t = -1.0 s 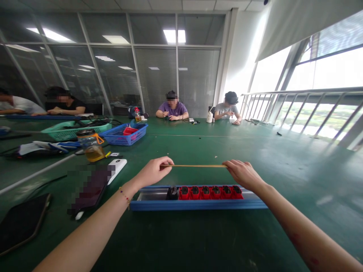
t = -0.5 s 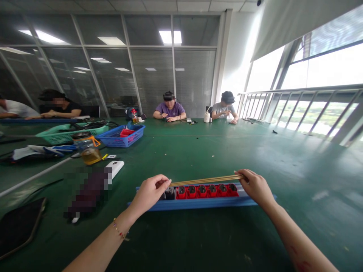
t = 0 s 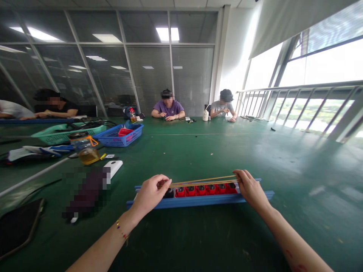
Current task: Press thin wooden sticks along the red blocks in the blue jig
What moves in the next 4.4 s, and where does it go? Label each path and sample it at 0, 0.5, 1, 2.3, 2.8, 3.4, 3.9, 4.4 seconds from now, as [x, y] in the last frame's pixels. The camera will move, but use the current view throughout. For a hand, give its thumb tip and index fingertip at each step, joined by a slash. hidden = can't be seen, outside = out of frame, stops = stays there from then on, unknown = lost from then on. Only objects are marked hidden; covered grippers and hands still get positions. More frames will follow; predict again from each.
thin wooden stick: [202, 180] [202, 182] [202, 183] [190, 166] [190, 170] [189, 172] [188, 173] [186, 172]
thin wooden stick: [202, 181] [202, 184] [202, 184] [190, 185] [191, 185] [195, 167] [188, 173] [186, 173]
thin wooden stick: [202, 184] [202, 185] [202, 187] [195, 187] stops
left hand: [171, 182]/[170, 184] [171, 183]/[171, 185] [170, 182]/[172, 185] [161, 160]/[162, 160] [166, 169]/[166, 171] [166, 172]/[166, 173] [170, 171]/[165, 174] [167, 173]/[165, 174]
right hand: [239, 179]/[233, 174] [238, 182]/[231, 177] [239, 185]/[229, 180] [221, 180]/[214, 173] [219, 181]/[217, 186] [227, 166]/[225, 169] [210, 169]/[210, 172] [202, 169]/[202, 170]

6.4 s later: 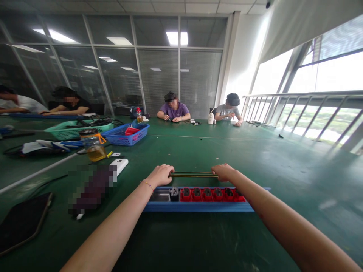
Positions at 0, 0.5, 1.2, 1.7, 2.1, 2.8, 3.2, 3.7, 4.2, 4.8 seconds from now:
thin wooden stick: [195, 172] [196, 171] [200, 164] [213, 181] [213, 184] [215, 185] [215, 181] [215, 187] [213, 189] [210, 189]
thin wooden stick: [195, 176] [195, 174] [200, 164] [212, 182] [212, 186] [214, 187] [214, 183] [214, 188] [212, 191] [209, 192]
thin wooden stick: [195, 177] [195, 175] [199, 165] [207, 188] [210, 188] [212, 188] [212, 184] [211, 190] [209, 192] [206, 193]
left hand: [170, 177]/[174, 175] [172, 175]/[177, 171] [174, 168]/[174, 168] [183, 177]/[183, 183] [186, 184]/[184, 188] [189, 188]/[188, 191] [184, 184]/[184, 186] [184, 186]/[183, 187] [183, 187]/[179, 189] [175, 188]/[174, 191]
right hand: [220, 178]/[213, 174] [218, 176]/[210, 170] [232, 166]/[225, 163] [249, 181]/[240, 170] [247, 184]/[237, 175] [249, 185]/[238, 176] [252, 180]/[245, 175] [251, 182]/[246, 187] [245, 187]/[248, 194] [245, 187]/[246, 194]

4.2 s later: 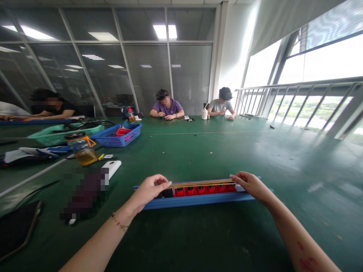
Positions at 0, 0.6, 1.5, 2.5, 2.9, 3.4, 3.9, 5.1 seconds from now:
thin wooden stick: [200, 181] [197, 182] [175, 158] [186, 169] [186, 169] [178, 169] [178, 169] [181, 168]
thin wooden stick: [200, 184] [197, 185] [199, 184] [195, 185] [192, 174] [183, 171] stops
thin wooden stick: [200, 185] [197, 186] [191, 187] [191, 187] [191, 187] [191, 187] [191, 187] [183, 171]
left hand: [171, 182]/[169, 184] [163, 184]/[163, 187] [141, 156]/[143, 156] [157, 170]/[160, 172] [156, 169]/[160, 169] [166, 173]/[163, 176] [157, 188]/[160, 191] [157, 173]/[159, 168]
right hand: [232, 177]/[235, 184] [232, 177]/[234, 184] [239, 180]/[235, 180] [228, 174]/[226, 177] [225, 165]/[223, 168] [205, 169]/[203, 169] [207, 169]/[202, 167] [209, 170]/[204, 165]

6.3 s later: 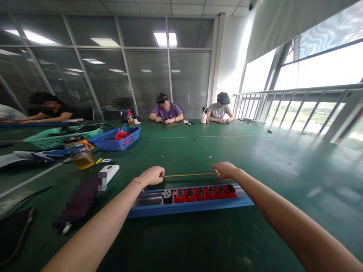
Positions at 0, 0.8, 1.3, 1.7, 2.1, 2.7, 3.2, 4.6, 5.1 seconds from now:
thin wooden stick: [190, 175] [199, 185] [197, 188] [197, 187] [196, 187] [192, 187] [193, 178] [189, 178] [187, 180]
thin wooden stick: [190, 175] [199, 186] [197, 189] [197, 189] [196, 189] [192, 190] [188, 189] [196, 176] [187, 178]
thin wooden stick: [190, 176] [200, 188] [198, 190] [198, 191] [196, 191] [191, 192] stops
left hand: [160, 178]/[163, 178] [163, 183]/[165, 183] [162, 187]/[163, 188] [162, 189]/[163, 190] [164, 187]/[165, 188] [164, 188]/[164, 193] [160, 171]/[161, 174] [158, 179]/[161, 180] [164, 180]/[159, 180]
right hand: [220, 174]/[216, 173] [239, 187]/[235, 182] [231, 183]/[232, 186] [231, 183]/[231, 185] [229, 183]/[226, 181] [218, 184]/[214, 188] [220, 184]/[215, 182] [232, 171]/[230, 173] [208, 177]/[206, 178]

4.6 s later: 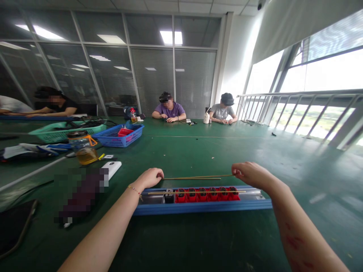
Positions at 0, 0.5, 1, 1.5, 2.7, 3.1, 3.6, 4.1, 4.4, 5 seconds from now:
thin wooden stick: [192, 178] [190, 180] [187, 178] [189, 178] [185, 179] [185, 179] [186, 170] [203, 178] [203, 182] [205, 181]
thin wooden stick: [200, 177] [190, 179] [187, 177] [189, 177] [185, 179] [185, 179] [186, 171] [203, 180] stops
thin wooden stick: [192, 192] [192, 192] [192, 192] [191, 193] [185, 182] [185, 180] [186, 172] [202, 182] [197, 189] [205, 183]
left hand: [161, 178]/[163, 179] [166, 180]/[161, 179] [162, 179]/[161, 180] [162, 179]/[165, 179] [166, 180]/[163, 179] [163, 180]/[164, 180] [163, 175]/[165, 176] [175, 179]/[173, 182] [177, 180]/[172, 188] [183, 181]/[174, 190]
right hand: [237, 173]/[234, 176] [211, 179]/[209, 179] [208, 177]/[205, 173] [212, 192]/[210, 192] [196, 179]/[194, 179] [209, 178]/[203, 177] [210, 169]/[206, 169] [236, 180]/[224, 175] [234, 184]/[224, 179] [229, 180]/[227, 178]

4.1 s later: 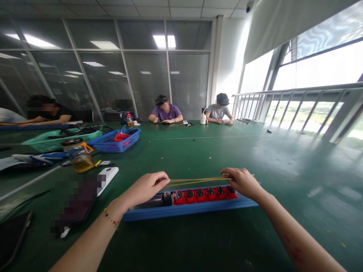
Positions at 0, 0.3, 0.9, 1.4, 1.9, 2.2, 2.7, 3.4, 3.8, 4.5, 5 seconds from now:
thin wooden stick: [199, 178] [199, 183] [200, 181] [201, 183] [199, 188] [198, 189] [196, 189] [195, 189] [193, 181] [176, 169] [184, 174]
thin wooden stick: [199, 180] [199, 183] [200, 182] [201, 185] [199, 189] [198, 190] [196, 191] stops
thin wooden stick: [197, 182] [193, 190] [200, 183] [201, 186] [199, 191] [197, 192] [196, 192] [194, 193] [191, 193] stops
left hand: [169, 181]/[169, 184] [171, 182]/[168, 190] [177, 183]/[169, 192] [175, 182]/[168, 191] [171, 186]/[163, 196] [169, 190]/[162, 198] [166, 192]/[160, 199] [163, 189]/[160, 194] [162, 175]/[160, 180] [148, 158]/[147, 166] [157, 174]/[157, 173]
right hand: [230, 178]/[219, 174] [228, 183]/[219, 178] [223, 179]/[221, 177] [229, 180]/[231, 185] [227, 185]/[231, 188] [227, 185]/[231, 187] [227, 185]/[230, 187] [229, 186]/[228, 188] [229, 185]/[228, 188] [231, 186]/[232, 187] [234, 187]/[236, 192]

